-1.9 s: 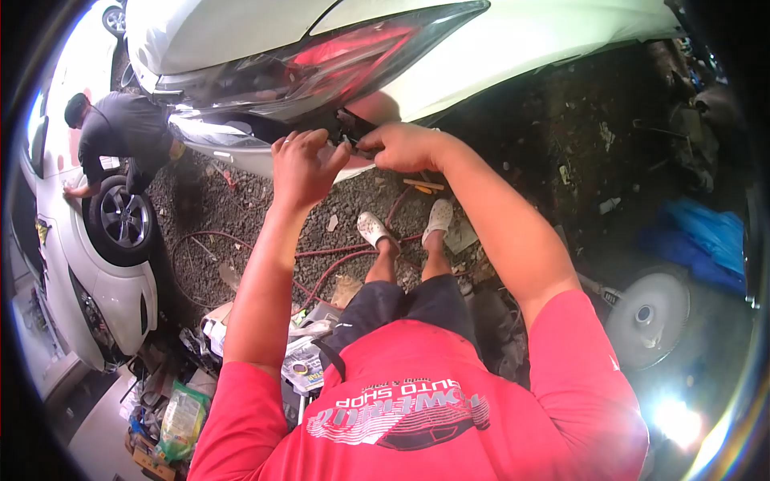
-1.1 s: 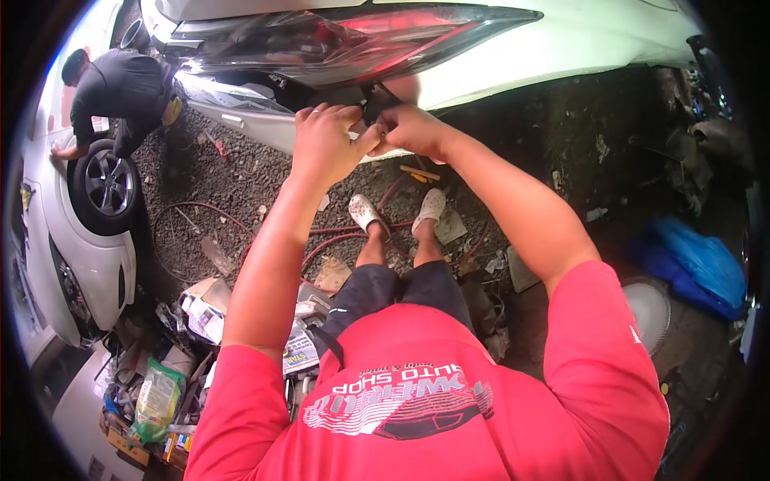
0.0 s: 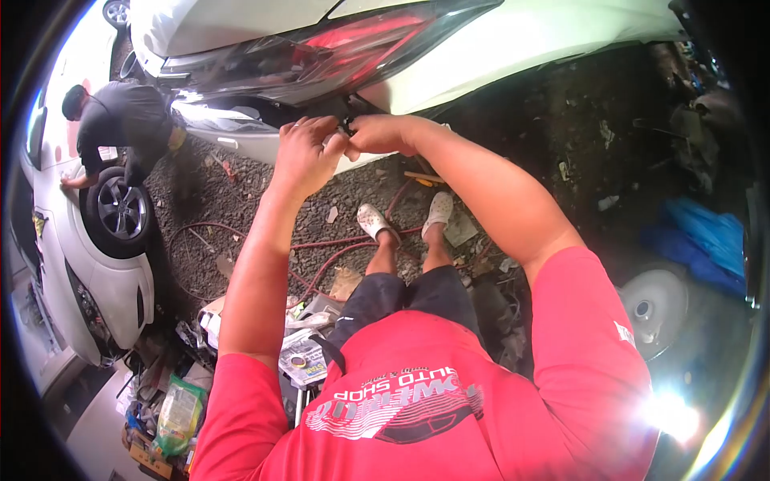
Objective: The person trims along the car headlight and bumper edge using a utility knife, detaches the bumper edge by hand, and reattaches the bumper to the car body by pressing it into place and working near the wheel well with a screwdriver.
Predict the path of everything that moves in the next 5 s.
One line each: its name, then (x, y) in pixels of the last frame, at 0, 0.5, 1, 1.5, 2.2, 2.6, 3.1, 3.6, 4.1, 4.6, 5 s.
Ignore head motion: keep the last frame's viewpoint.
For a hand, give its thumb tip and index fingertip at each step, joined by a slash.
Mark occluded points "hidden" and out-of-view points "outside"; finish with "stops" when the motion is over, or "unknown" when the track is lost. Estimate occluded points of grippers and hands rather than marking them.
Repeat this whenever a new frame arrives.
white front bumper with chrome trim: (249, 139) (248, 140) (251, 139) (248, 138) (254, 136) (254, 137) (264, 136) (261, 134) (256, 133) (262, 138) (272, 139)
small metal utility knife: (345, 127) (344, 131) (344, 127) hidden hidden hidden hidden hidden hidden (360, 126) (361, 124)
left hand: (342, 140)/(338, 146) (340, 136)/(334, 134) (336, 140)/(332, 139) (341, 140)/(334, 137) (345, 121)/(338, 127) (351, 116)/(336, 124) (356, 117)/(345, 120) (351, 127)/(345, 128) (366, 120)/(359, 123) (366, 127)/(354, 128) (373, 117)/(353, 121)
right hand: (353, 157)/(351, 157) (352, 147)/(339, 142) (343, 145)/(344, 148) (398, 187)/(396, 169) (363, 130)/(353, 127) (373, 142)/(365, 123) (375, 149)/(373, 126) (376, 140)/(371, 125) (378, 142)/(372, 136) (389, 157)/(392, 143) (388, 162)/(391, 145)

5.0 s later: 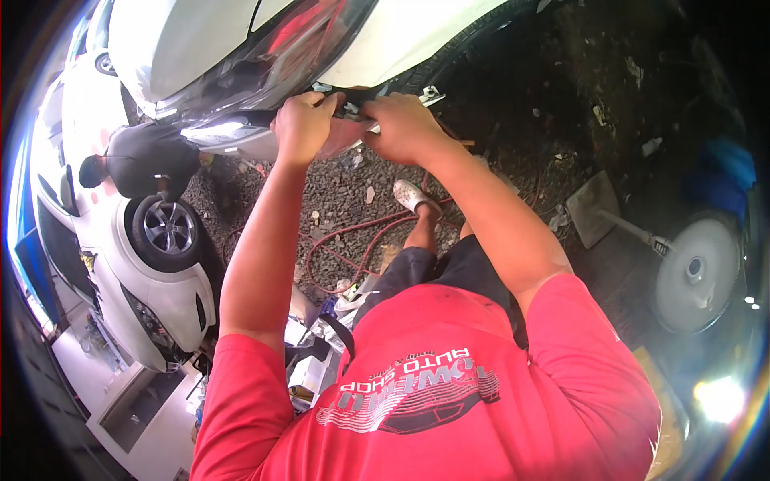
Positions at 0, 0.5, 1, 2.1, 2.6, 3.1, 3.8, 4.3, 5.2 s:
white front bumper with chrome trim: (253, 143) (237, 140) (251, 142) (227, 139) (219, 134) (233, 150) (237, 154) (234, 157) (239, 154)
small metal utility knife: (334, 106) (339, 109) (343, 112) (343, 116) (349, 115) hidden hidden (292, 106) (290, 107)
left hand: (341, 96)/(328, 105) (334, 115)/(331, 115) (346, 106)/(327, 112) (332, 126)/(331, 124) (334, 125)/(332, 121) (324, 133)/(303, 111) (327, 139)/(310, 114) stops
right hand: (366, 135)/(368, 117) (366, 137)/(367, 119) (368, 139)/(366, 118) (369, 141)/(365, 123) (367, 135)/(362, 117) (339, 119)/(307, 111) (328, 131)/(322, 126) (321, 127)/(311, 119) (333, 128)/(343, 125)

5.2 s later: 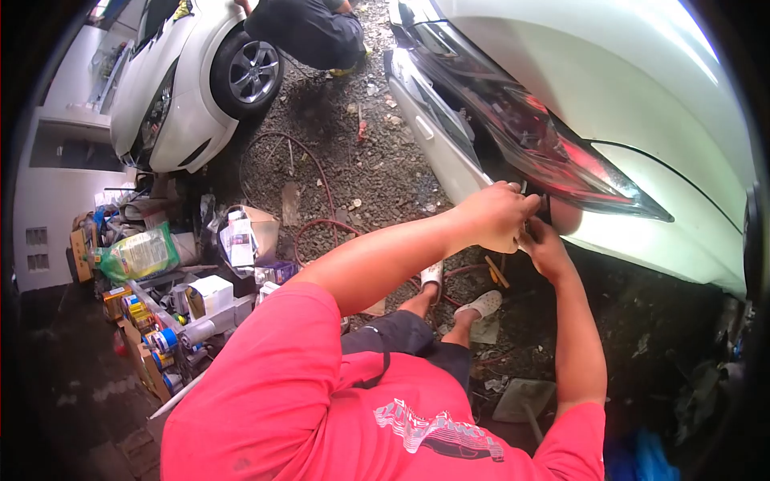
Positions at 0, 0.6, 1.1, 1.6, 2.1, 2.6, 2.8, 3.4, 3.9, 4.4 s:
right hand: (515, 227)/(514, 228) (514, 232)/(508, 230) (514, 231)/(510, 218) (515, 231)/(511, 212) (514, 234)/(510, 218) (516, 233)/(513, 213) (514, 233)/(513, 210) (519, 232)/(520, 205) (518, 235)/(517, 213) (522, 241)/(521, 225)

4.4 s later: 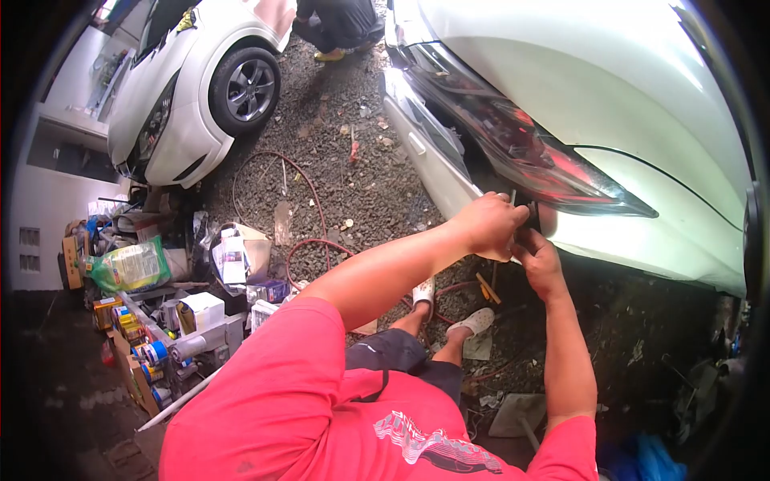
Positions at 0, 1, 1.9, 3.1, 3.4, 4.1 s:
right hand: (512, 248)/(511, 232) (504, 238)/(510, 245) (502, 236)/(503, 223) (503, 234)/(505, 216) (504, 236)/(506, 221) (508, 240)/(514, 223)

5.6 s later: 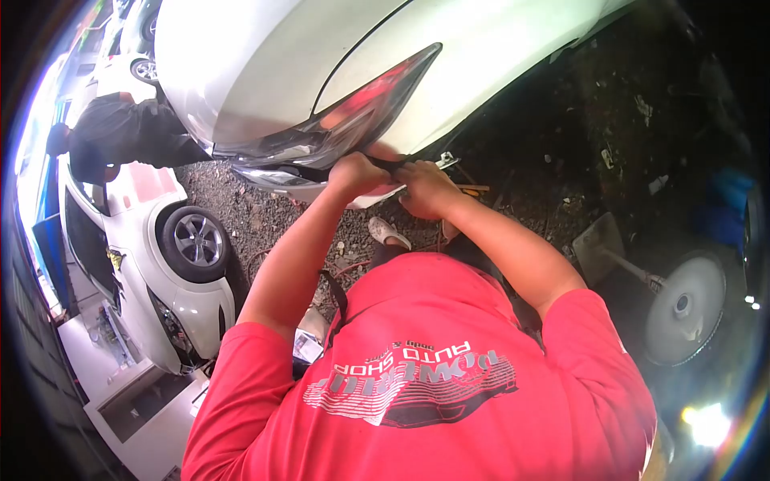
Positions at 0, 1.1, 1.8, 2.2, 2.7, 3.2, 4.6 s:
white front bumper with chrome trim: (295, 188) (288, 191) (399, 176) (340, 213) (396, 194) (298, 186) (289, 188)
left hand: (391, 180)/(368, 175) (388, 193)/(383, 187) (367, 178)/(361, 178) (311, 186)/(304, 187) (376, 171)/(369, 171) (389, 180)/(389, 177) (378, 185)/(380, 176)
right hand: (408, 195)/(395, 180) (401, 202)/(383, 177) (471, 242)/(475, 239) (465, 208)/(469, 201) (458, 195)/(462, 189) (486, 226)/(480, 227) (390, 168)/(392, 171)

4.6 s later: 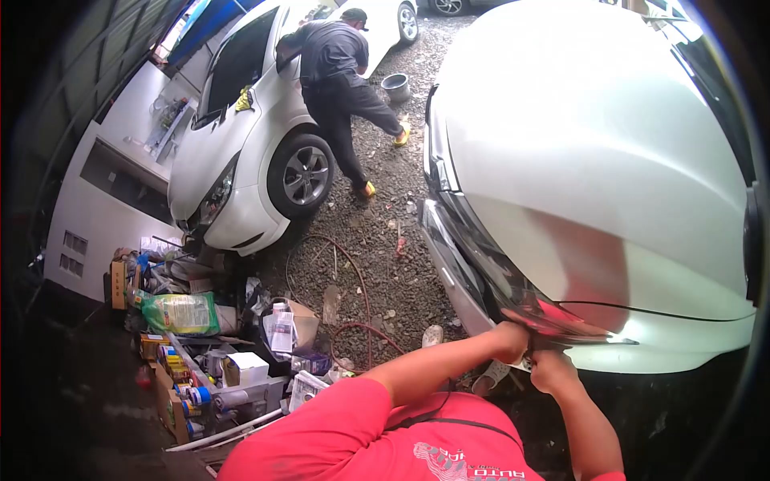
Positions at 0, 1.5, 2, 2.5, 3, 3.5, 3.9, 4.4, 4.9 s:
right hand: (537, 366)/(533, 365) (541, 366)/(534, 364) (537, 364)/(531, 364) (533, 377)/(529, 369) (524, 378)/(524, 374) stops

